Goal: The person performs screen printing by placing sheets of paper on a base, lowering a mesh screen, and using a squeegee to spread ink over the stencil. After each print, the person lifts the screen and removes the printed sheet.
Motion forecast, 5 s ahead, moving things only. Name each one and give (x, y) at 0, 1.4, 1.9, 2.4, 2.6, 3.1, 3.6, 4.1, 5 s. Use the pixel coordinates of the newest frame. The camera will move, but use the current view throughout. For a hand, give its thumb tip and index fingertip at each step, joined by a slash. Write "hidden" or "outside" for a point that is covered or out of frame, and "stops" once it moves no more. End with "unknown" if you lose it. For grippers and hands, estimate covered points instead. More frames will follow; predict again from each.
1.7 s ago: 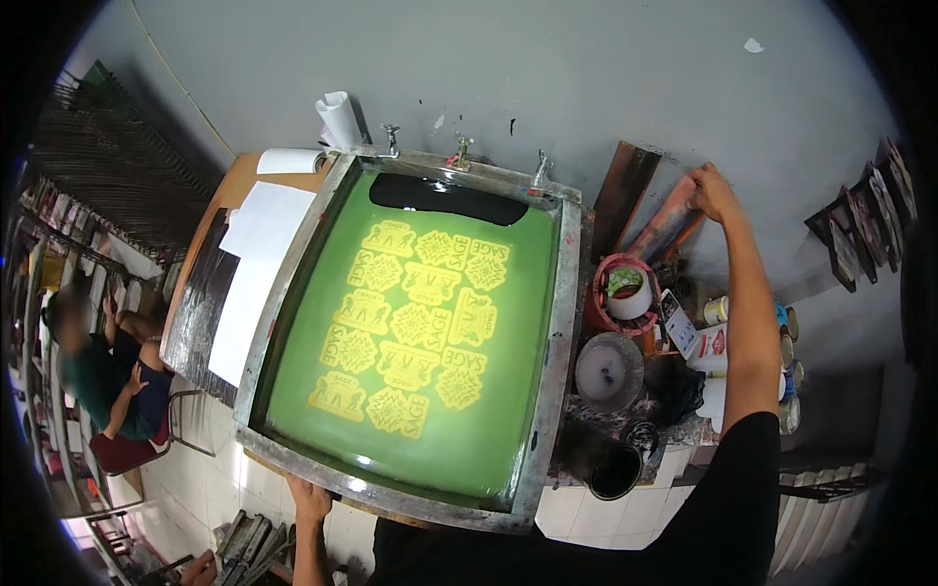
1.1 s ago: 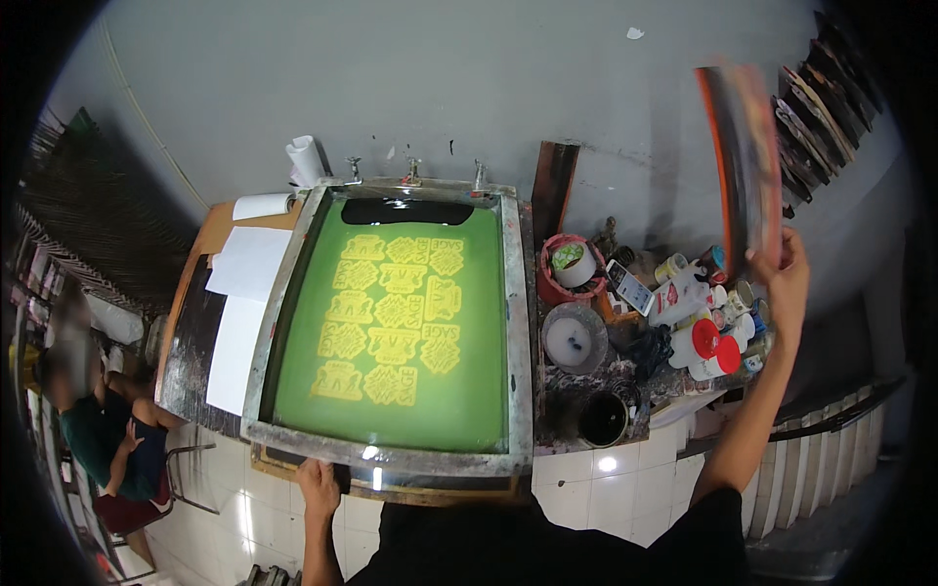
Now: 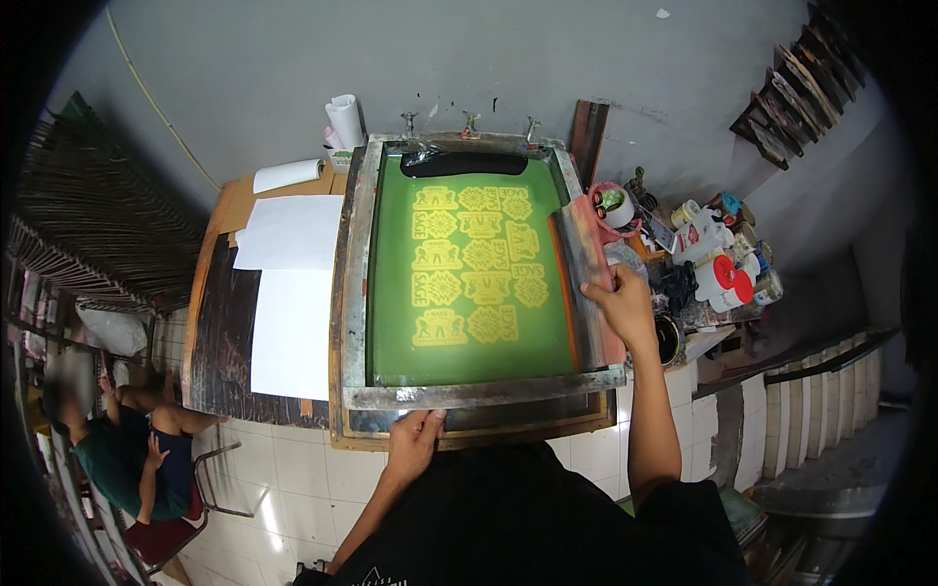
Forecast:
wooden squeegee with orange blade: (589, 286) (586, 285) (545, 174) (472, 138) (471, 139) (472, 141) (471, 143) (469, 160) (474, 142)
left hand: (440, 411)/(438, 429) (438, 413)/(439, 433) (443, 416)/(439, 435) (440, 429)/(437, 442) stops
right hand: (588, 288)/(606, 285) (601, 231)/(630, 239) (574, 206)/(583, 185) (491, 144)/(488, 130) (490, 147)/(486, 133) (490, 147)/(487, 136) (491, 152)/(489, 140) (489, 162)/(490, 152) (492, 150)/(492, 138)

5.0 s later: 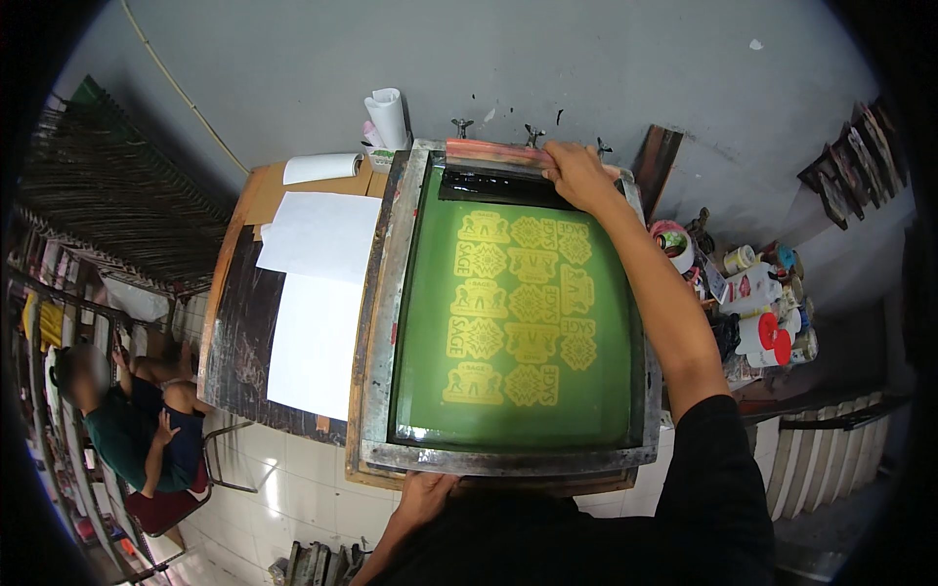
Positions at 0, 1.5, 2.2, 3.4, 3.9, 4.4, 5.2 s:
wooden squeegee with orange blade: (531, 158) (529, 166) (524, 180) (526, 182) (528, 167) (522, 158) (523, 169)
right hand: (549, 170)/(550, 157) (548, 174)/(547, 156) (545, 188)/(546, 175) (548, 190)/(548, 175) (548, 182)/(547, 164) (540, 169)/(537, 153) (536, 180)/(537, 160)

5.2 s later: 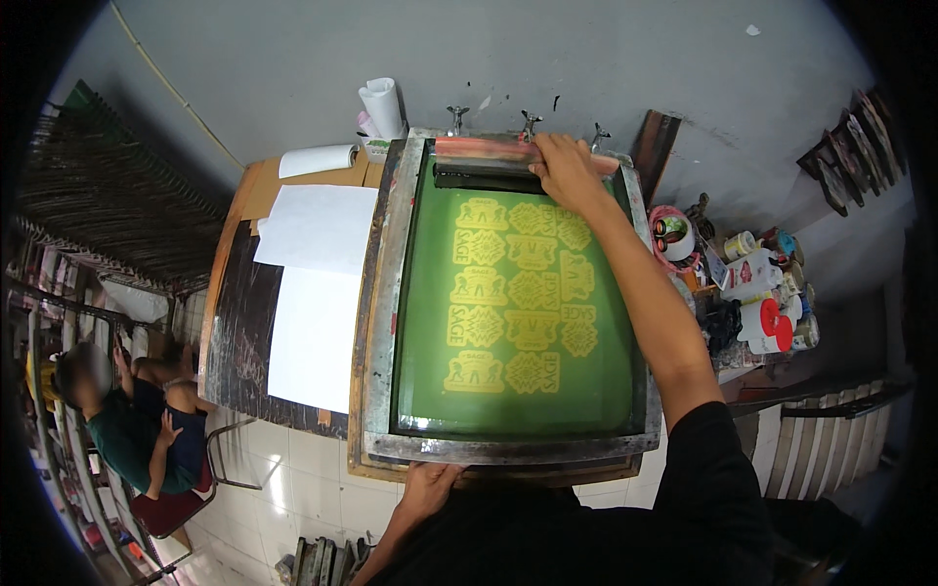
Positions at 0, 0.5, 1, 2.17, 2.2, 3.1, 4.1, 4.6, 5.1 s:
wooden squeegee with orange blade: (523, 155) (522, 160) (526, 264) hidden hidden hidden hidden (612, 319) (519, 387)
green mesh screen in metal frame: (517, 292) (516, 293) (512, 298) (617, 129) (619, 119) (625, 99) (636, 134) (557, 380) (522, 305)
white paper sheet: hidden hidden hidden (515, 292) (516, 291) (506, 292) (548, 317) hidden hidden
left hand: (458, 461)/(459, 473) (457, 460)/(461, 465) (464, 445)/(456, 462) (558, 262)/(537, 224) (557, 259)/(535, 220) (585, 267)/(560, 216) (607, 201)/(560, 142) (447, 445)/(482, 451) (450, 443)/(474, 439)
right hand: (537, 166)/(537, 146) (536, 170)/(534, 147) (541, 276)/(545, 254) outside outside outside outside (655, 353)/(687, 310) (538, 399)/(547, 375)

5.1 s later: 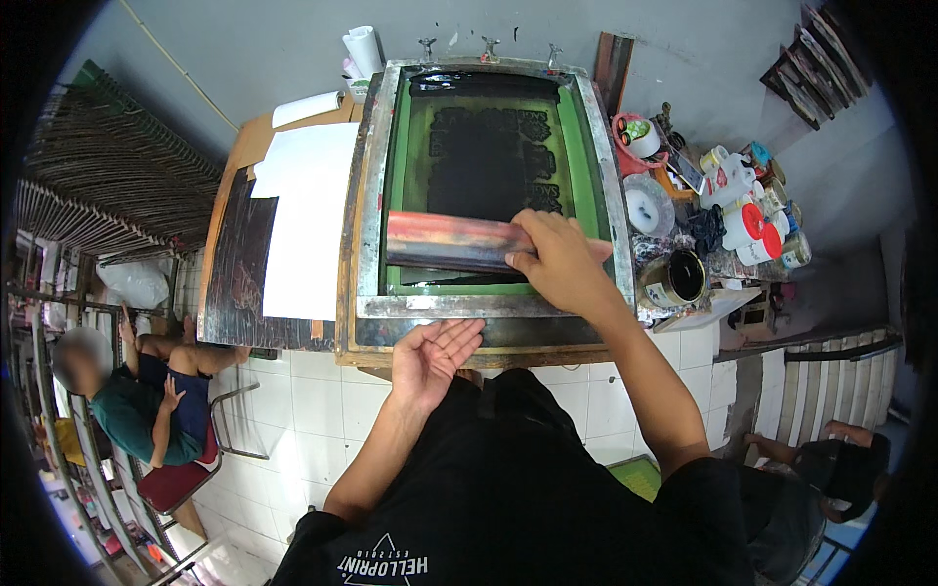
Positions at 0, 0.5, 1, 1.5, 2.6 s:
wooden squeegee with orange blade: (495, 245) (496, 265) (497, 259) (495, 269) (487, 100)
left hand: (436, 323)/(461, 320) (429, 326)/(460, 324) (408, 323)/(446, 323) (422, 337)/(445, 326) (423, 357)/(446, 346)
right hand: (515, 257)/(520, 230) (506, 278)/(506, 252) (503, 279)/(505, 241) (500, 282)/(502, 257) (493, 113)/(492, 88)

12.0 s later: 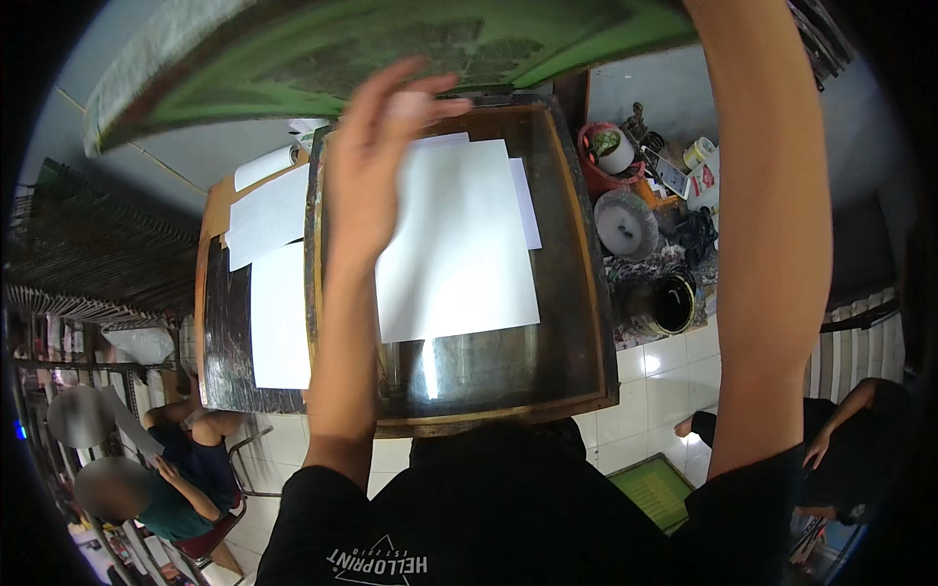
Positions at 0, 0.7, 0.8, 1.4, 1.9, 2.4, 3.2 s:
wooden squeegee with orange blade: hidden (447, 100) (437, 107) (439, 147) (468, 362) (460, 329) (457, 291)
green mesh screen in metal frame: (403, 44) (457, 239) (452, 239) (449, 243) (449, 242) (444, 248) (455, 239)
left hand: (413, 94)/(418, 63) (433, 411)/(448, 427) (433, 411)/(449, 426) (434, 412)/(446, 425) (431, 404)/(447, 418) (416, 402)/(437, 399) (423, 408)/(446, 404)
right hand: outside (455, 107)/(455, 87) (447, 114)/(443, 94) (447, 153)/(442, 136) (484, 369)/(473, 345) (471, 346)/(470, 313) (465, 290)/(461, 281)

